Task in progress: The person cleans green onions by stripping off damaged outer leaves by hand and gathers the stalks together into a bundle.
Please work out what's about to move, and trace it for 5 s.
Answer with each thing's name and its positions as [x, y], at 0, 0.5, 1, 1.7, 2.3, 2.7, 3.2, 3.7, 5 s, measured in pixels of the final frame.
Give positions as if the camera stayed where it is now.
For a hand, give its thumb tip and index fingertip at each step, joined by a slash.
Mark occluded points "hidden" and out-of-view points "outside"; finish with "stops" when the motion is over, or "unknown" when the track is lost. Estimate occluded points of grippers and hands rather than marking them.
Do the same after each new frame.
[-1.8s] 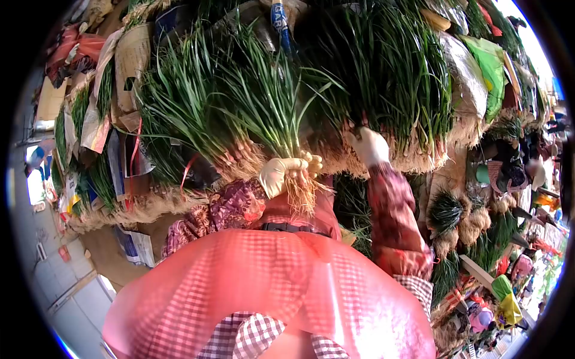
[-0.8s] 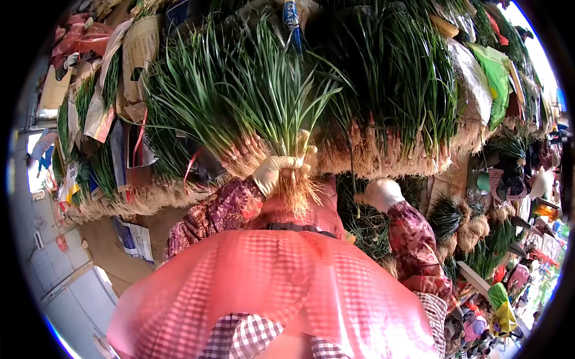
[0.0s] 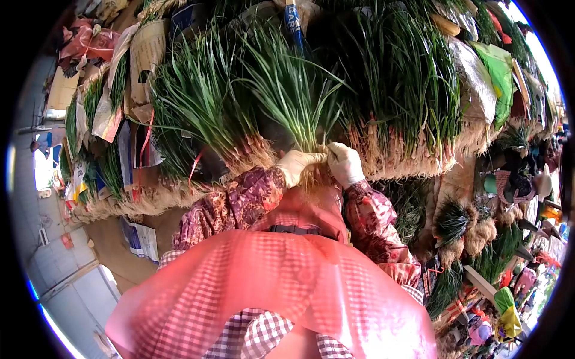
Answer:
bunch of green onions: [296, 106] [298, 118] [229, 110] [229, 99] [229, 99] [229, 99] hidden hidden hidden
bunch of green onions: hidden hidden hidden hidden hidden hidden [334, 106] [333, 113] [327, 118]
left hand: [322, 157]/[325, 155] [274, 188]/[286, 185] [243, 143]/[247, 134] [217, 153]/[210, 154] [232, 118]/[222, 99] [228, 118]/[220, 99] [321, 147]/[323, 141] [324, 147]/[334, 156] [315, 154]/[323, 162]
right hand: [327, 148]/[329, 150] [349, 151]/[346, 155] [372, 235]/[371, 238] [282, 124]/[278, 114] [227, 82]/[228, 86] [367, 194]/[373, 194] [333, 131]/[329, 131] [363, 189]/[368, 196] [337, 140]/[332, 142]

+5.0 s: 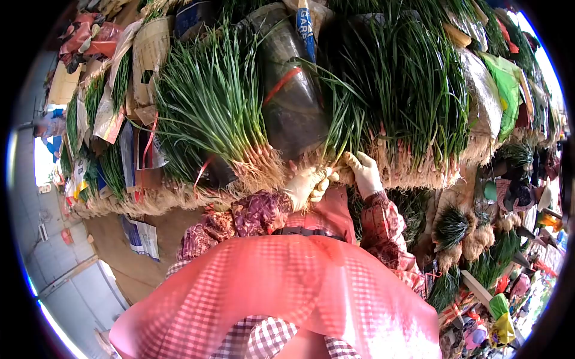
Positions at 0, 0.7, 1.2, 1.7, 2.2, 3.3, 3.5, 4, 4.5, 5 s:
bunch of green onions: [340, 133] [333, 134] [335, 131] [343, 132] [245, 94] [314, 131] [300, 122] [319, 131] [317, 135] [316, 129]
left hand: [326, 170]/[334, 178] [313, 176]/[317, 161] [314, 176]/[318, 164] [324, 187]/[329, 165] [232, 150]/[250, 131] [318, 180]/[326, 182] [315, 176]/[320, 170] [331, 176]/[334, 173] [316, 178]/[322, 176] [320, 174]/[323, 169]
right hand: [348, 156]/[343, 156] [334, 156]/[336, 156] [340, 156]/[339, 158] [341, 183]/[338, 181] [399, 258]/[410, 246] [367, 202]/[372, 213] [368, 168]/[373, 162] [334, 161]/[333, 165] [355, 171]/[362, 171] [327, 159]/[326, 161]

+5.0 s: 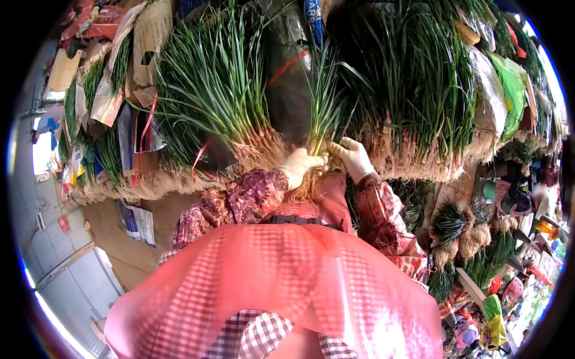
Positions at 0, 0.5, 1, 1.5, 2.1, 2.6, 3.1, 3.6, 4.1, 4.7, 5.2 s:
bunch of green onions: [322, 112] [325, 115] [311, 110] [323, 116] [326, 114] [325, 116] [303, 101] [317, 110] [322, 111] [320, 114] [313, 110]
left hand: [325, 159]/[327, 154] [325, 159]/[333, 159] [327, 160]/[331, 158] [336, 171]/[339, 166] [329, 173]/[334, 165] [326, 170]/[329, 170] [317, 156]/[319, 152] [330, 162]/[334, 158] [335, 160]/[337, 158] [326, 159]/[336, 163] [319, 162]/[326, 160]
right hand: [332, 144]/[330, 146] [369, 148]/[375, 150] [376, 143]/[371, 141] [359, 152]/[353, 155] [346, 160]/[348, 157] [345, 167]/[339, 166] [366, 165]/[371, 166] [352, 151]/[352, 153] [340, 144]/[339, 143] [343, 154]/[337, 155] [366, 158]/[370, 158]

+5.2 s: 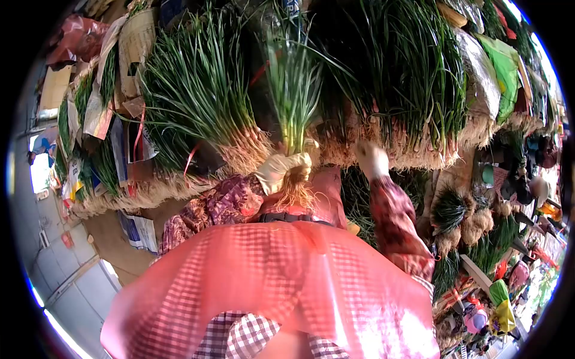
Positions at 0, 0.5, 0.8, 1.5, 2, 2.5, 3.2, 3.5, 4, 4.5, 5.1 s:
bunch of green onions: [293, 106] [306, 109] [307, 110] [303, 108] [305, 106] [310, 103] [276, 96] [289, 100] [293, 103] [287, 103] [295, 101]
left hand: [303, 158]/[310, 156] [326, 162]/[328, 159] [320, 166]/[322, 162] [318, 156]/[322, 153] [314, 159]/[318, 156] [318, 157]/[321, 155] [293, 142]/[298, 132] [305, 147]/[308, 144] [308, 151]/[311, 148] [296, 152]/[302, 151] [316, 150]/[318, 146]
right hand: [354, 150]/[360, 149] [332, 147]/[329, 146] [329, 143]/[326, 145] [329, 138]/[330, 138] [332, 149]/[332, 151] [377, 166]/[371, 166] [355, 116]/[353, 116] [370, 140]/[375, 135] [330, 139]/[324, 136] [354, 184]/[365, 182] [325, 130]/[324, 131]

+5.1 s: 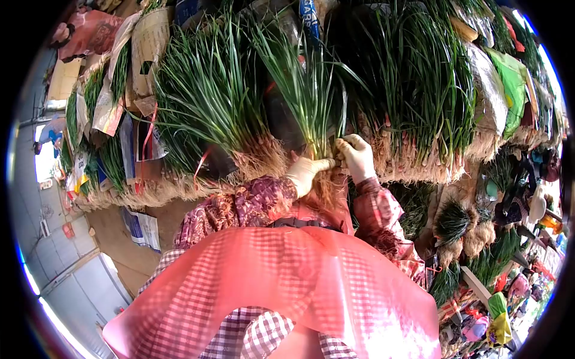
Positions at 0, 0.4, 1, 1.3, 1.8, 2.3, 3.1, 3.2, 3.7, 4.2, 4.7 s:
bunch of green onions: [312, 112] [311, 113] [310, 113] [316, 115] [311, 116] [301, 112] [304, 104] [299, 104] [296, 92] [298, 97] [299, 101]
left hand: [330, 161]/[332, 158] [319, 161]/[329, 162] [326, 164]/[330, 160] [332, 165]/[335, 162] [316, 160]/[326, 163] [308, 162]/[317, 151] [309, 160]/[314, 154] [304, 157]/[310, 152] [306, 152]/[315, 136] stops
right hand: [339, 142]/[338, 143] [336, 146]/[331, 144] [355, 143]/[360, 144] [339, 151]/[336, 152] [349, 182]/[347, 181] [361, 213]/[374, 214] [351, 152]/[351, 151] [345, 146]/[353, 139] [372, 200]/[382, 200] [380, 152]/[385, 147] [390, 215]/[396, 213]

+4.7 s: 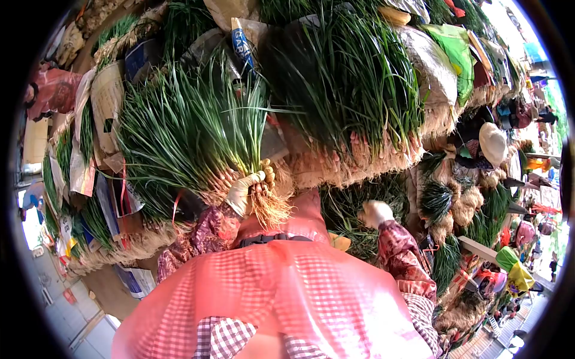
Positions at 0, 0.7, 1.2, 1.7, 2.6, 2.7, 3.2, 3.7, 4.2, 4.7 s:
bunch of green onions: [243, 133] [268, 133] [260, 141] [263, 137] [242, 133] [252, 135] [267, 136] [257, 136] [263, 135] [254, 140]
left hand: [260, 174]/[268, 163] [288, 182]/[293, 179] [270, 184]/[279, 180] [278, 186]/[282, 184] [264, 183]/[274, 172] [270, 180]/[278, 172] [288, 184]/[292, 181] [271, 189]/[282, 181] [285, 189]/[293, 179] [268, 190]/[280, 181]
right hand: [361, 213]/[367, 210] [297, 167]/[296, 167] [337, 204]/[341, 203] [291, 171]/[289, 170] [334, 157]/[339, 154] [331, 146]/[334, 142] [299, 167]/[297, 172] [332, 203]/[337, 207] [320, 163]/[321, 161] [335, 200]/[344, 201]

